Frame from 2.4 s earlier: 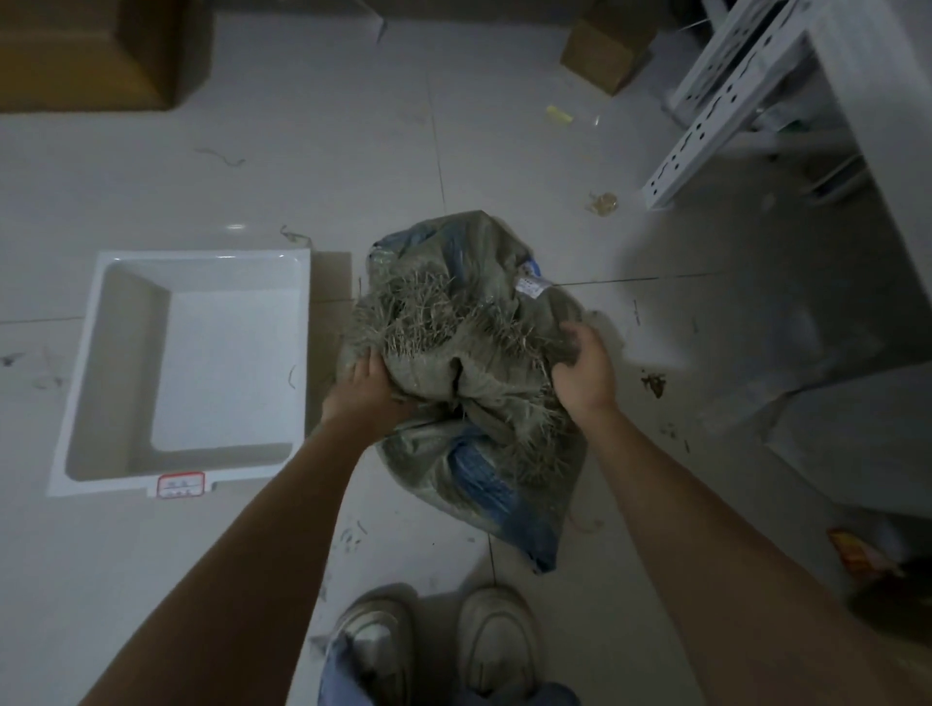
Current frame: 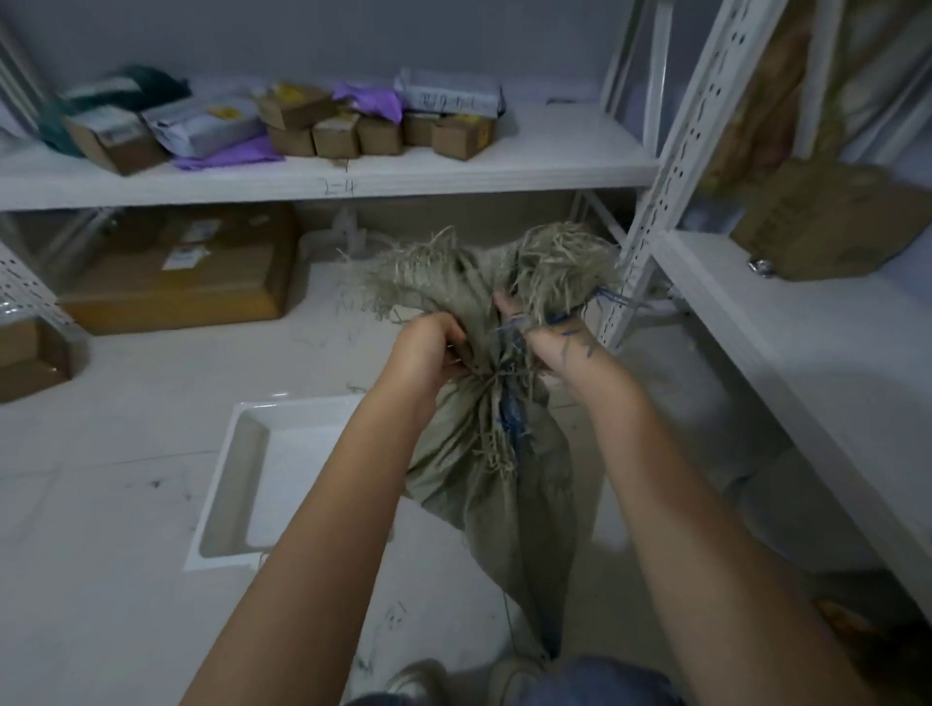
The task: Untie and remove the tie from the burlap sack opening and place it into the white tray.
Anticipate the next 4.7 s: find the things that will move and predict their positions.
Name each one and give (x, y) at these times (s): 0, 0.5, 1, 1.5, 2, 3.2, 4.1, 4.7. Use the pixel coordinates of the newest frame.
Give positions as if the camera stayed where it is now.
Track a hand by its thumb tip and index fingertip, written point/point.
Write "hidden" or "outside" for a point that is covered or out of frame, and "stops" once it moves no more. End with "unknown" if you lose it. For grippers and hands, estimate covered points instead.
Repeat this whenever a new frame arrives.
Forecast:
green woven sack with blue stripe: (492, 415) (490, 441) (477, 435) (506, 415) (506, 417) (488, 408) (495, 398) (501, 383)
thin pale string tie: (498, 373) (498, 373) (498, 373) (498, 373) (498, 373) (474, 308) (494, 292) (475, 278)
left hand: (453, 351)/(472, 335) (482, 342)/(459, 336) (450, 315)/(440, 345) (474, 298)/(452, 306) (462, 310)/(454, 317) (474, 319)/(474, 289) (501, 309)/(505, 296) (477, 293)/(490, 287)

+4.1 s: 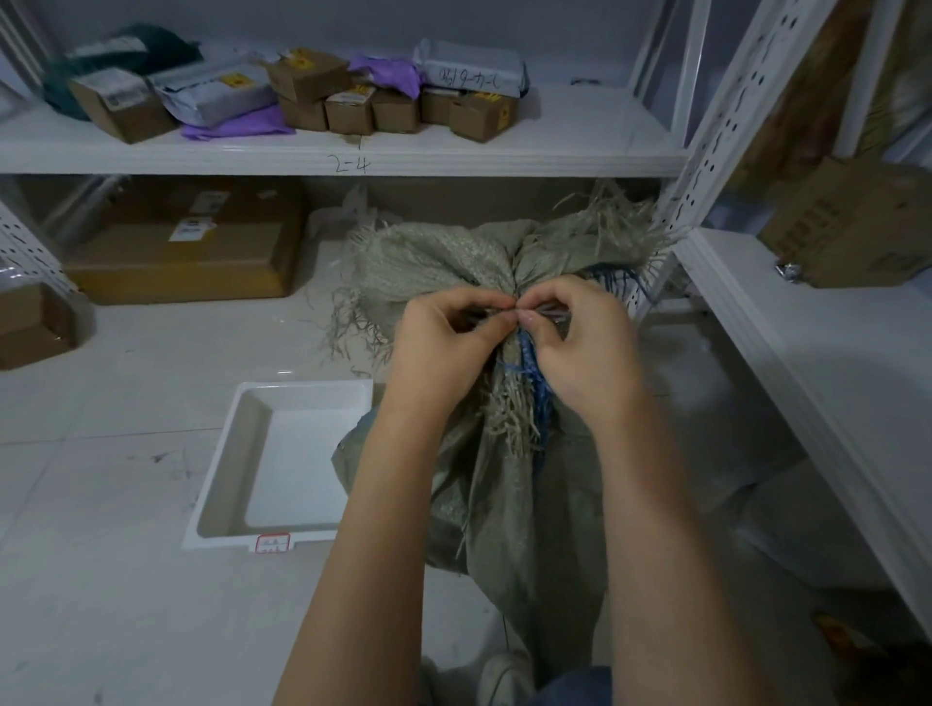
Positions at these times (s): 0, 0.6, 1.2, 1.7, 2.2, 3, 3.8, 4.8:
green woven sack with blue stripe: (505, 408) (512, 393) (528, 389) (534, 384) (546, 391) (549, 388) stops
thin pale string tie: (517, 310) (497, 296) (536, 282) (539, 290) (558, 288) (554, 281) (551, 289) (557, 276)
left hand: (516, 312)/(522, 299) (492, 294)/(506, 289) (524, 282)/(531, 272) (500, 287)/(517, 283) (535, 286)/(537, 284) (525, 274)/(529, 273) (518, 279)/(525, 282) (507, 267)/(518, 272)
right hand: (519, 309)/(512, 303) (516, 293)/(508, 287) (536, 281)/(531, 272) (534, 288)/(528, 281) (547, 285)/(540, 278) (551, 278)/(548, 268) (543, 285)/(540, 272) (541, 276)/(545, 261)

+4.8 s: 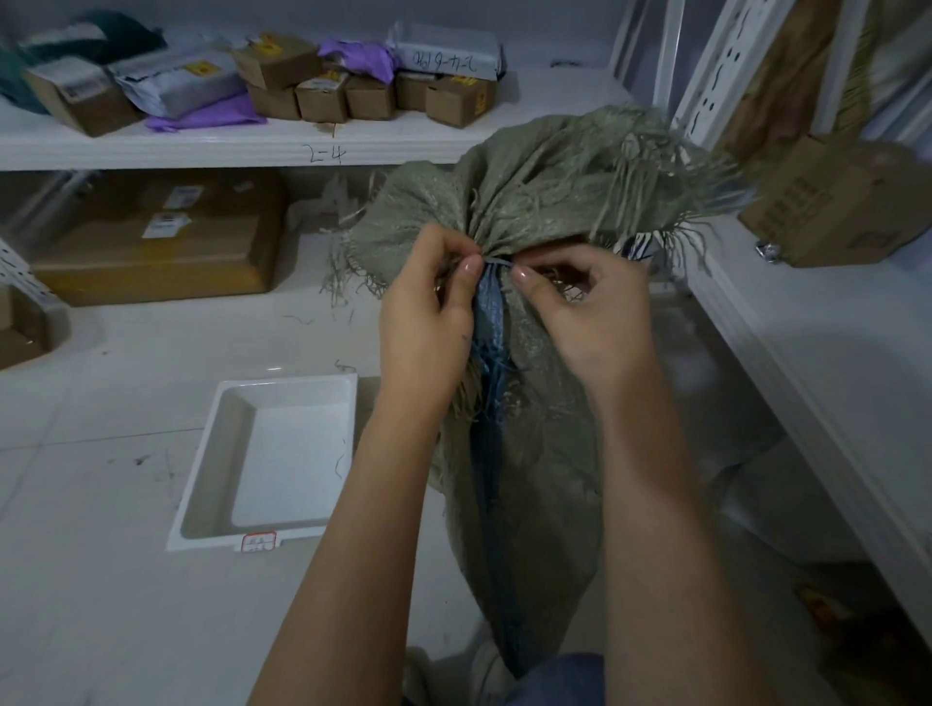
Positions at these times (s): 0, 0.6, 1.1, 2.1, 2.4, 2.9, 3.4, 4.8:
green woven sack with blue stripe: (517, 371) (516, 372) (512, 385) (471, 434) (461, 468) (458, 467) (443, 481) (443, 481)
thin pale string tie: (497, 261) (497, 265) (492, 268) (467, 381) (455, 426) (429, 411) (377, 409) (328, 461)
left hand: (474, 254)/(483, 259) (483, 252)/(491, 257) (476, 260)/(484, 272) (472, 385)/(475, 384) (461, 429)/(463, 430) (427, 423)/(433, 425) (351, 416)/(361, 416) (293, 509)/(281, 505)
right hand: (510, 262)/(512, 247) (509, 260)/(511, 249) (508, 270)/(510, 265) (467, 396)/(481, 377) (450, 438)/(468, 420) (471, 431)/(494, 423) (382, 411)/(367, 421) (301, 505)/(313, 505)

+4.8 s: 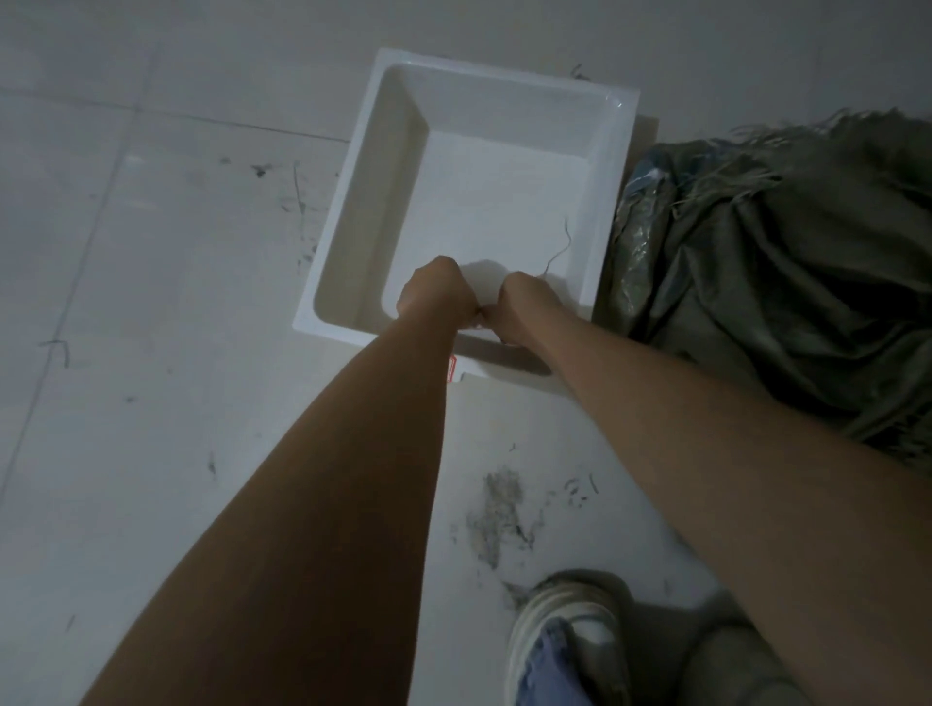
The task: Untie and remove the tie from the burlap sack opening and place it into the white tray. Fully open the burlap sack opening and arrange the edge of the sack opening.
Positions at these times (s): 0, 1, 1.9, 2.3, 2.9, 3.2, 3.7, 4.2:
green woven sack with blue stripe: (794, 284) (785, 374) (829, 346) outside outside outside outside outside
thin pale string tie: (555, 259) hidden (629, 279) hidden hidden hidden hidden hidden
left hand: (469, 314)/(449, 301) (749, 167)/(694, 172) outside unknown
right hand: (480, 311)/(493, 315) outside/(883, 152) outside unknown

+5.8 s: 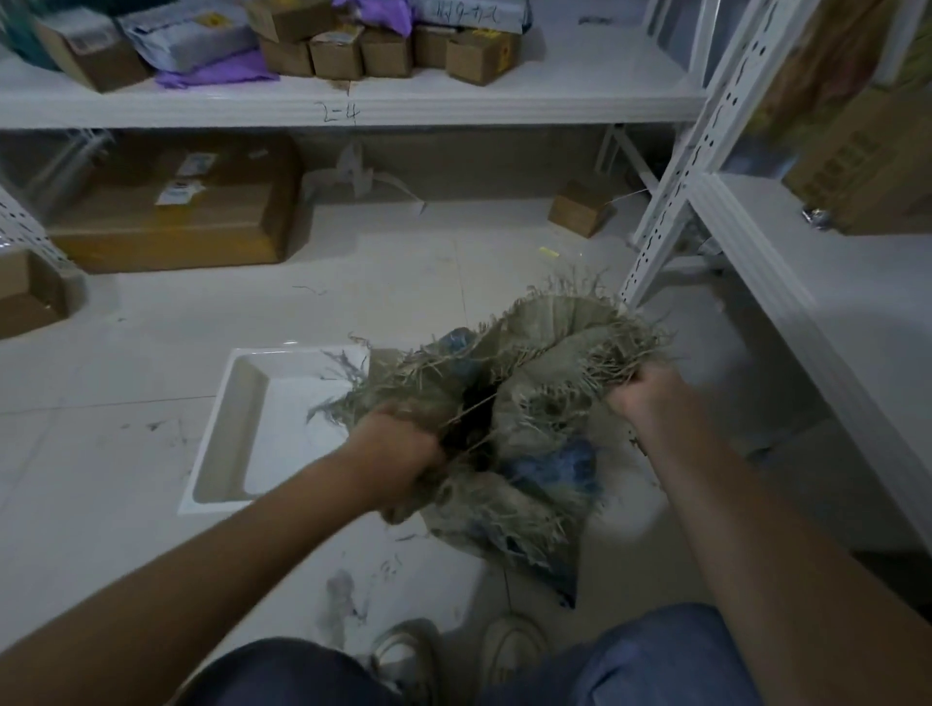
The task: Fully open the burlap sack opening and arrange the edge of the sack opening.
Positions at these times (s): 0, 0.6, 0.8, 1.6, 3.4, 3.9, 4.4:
green woven sack with blue stripe: (502, 437) (505, 447) (495, 436) (488, 466) hidden (510, 465) (511, 481)
left hand: (422, 467)/(429, 463) (480, 436)/(435, 350) (445, 415)/(424, 349) (437, 352)/(451, 366) unknown
right hand: (598, 374)/(604, 368) (593, 372)/(585, 361) (568, 336)/(600, 370) (487, 458)/(550, 395) unknown

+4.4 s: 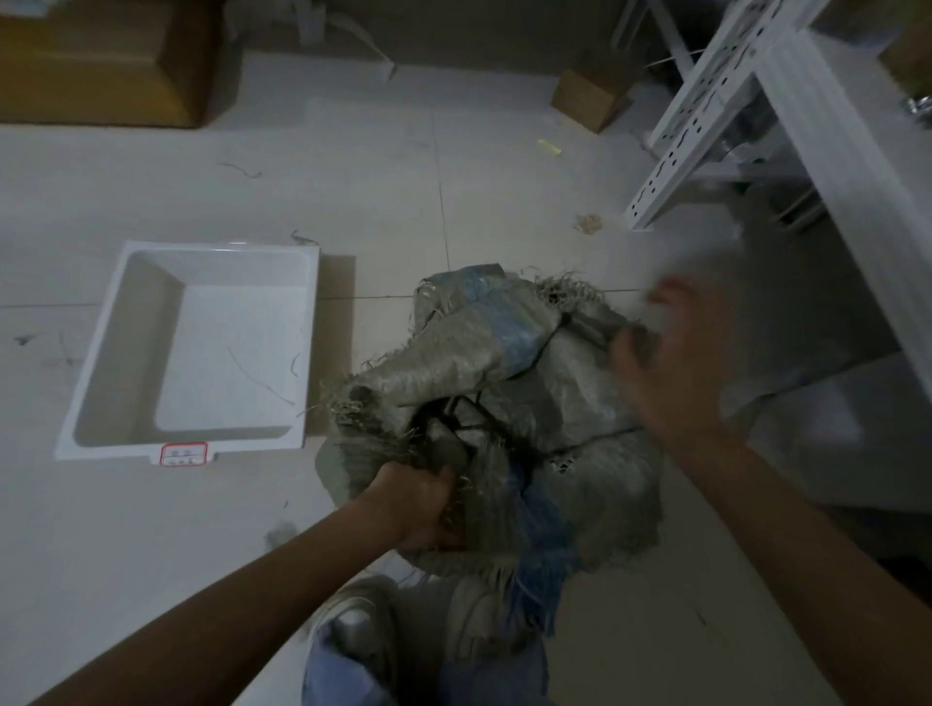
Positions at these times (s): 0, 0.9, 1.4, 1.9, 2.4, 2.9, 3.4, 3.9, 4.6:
green woven sack with blue stripe: (495, 429) (515, 408) (499, 401) (487, 403) (483, 410) (477, 431) (488, 432) (478, 431) (469, 451)
left hand: (464, 533)/(448, 468) (446, 482)/(464, 427) (417, 399)/(440, 397) (310, 489)/(341, 465) (426, 383)/(430, 332) (411, 330)/(415, 346) (478, 398)/(484, 346) (412, 327)/(420, 316) (409, 332)/(389, 328)
right hand: (622, 329)/(641, 299) (541, 443)/(546, 444) (551, 464)/(528, 453) (543, 521)/(522, 466) (503, 393)/(498, 314) (504, 330)/(507, 327) (506, 378)/(570, 336) (553, 386)/(543, 366) (539, 335)/(548, 323)

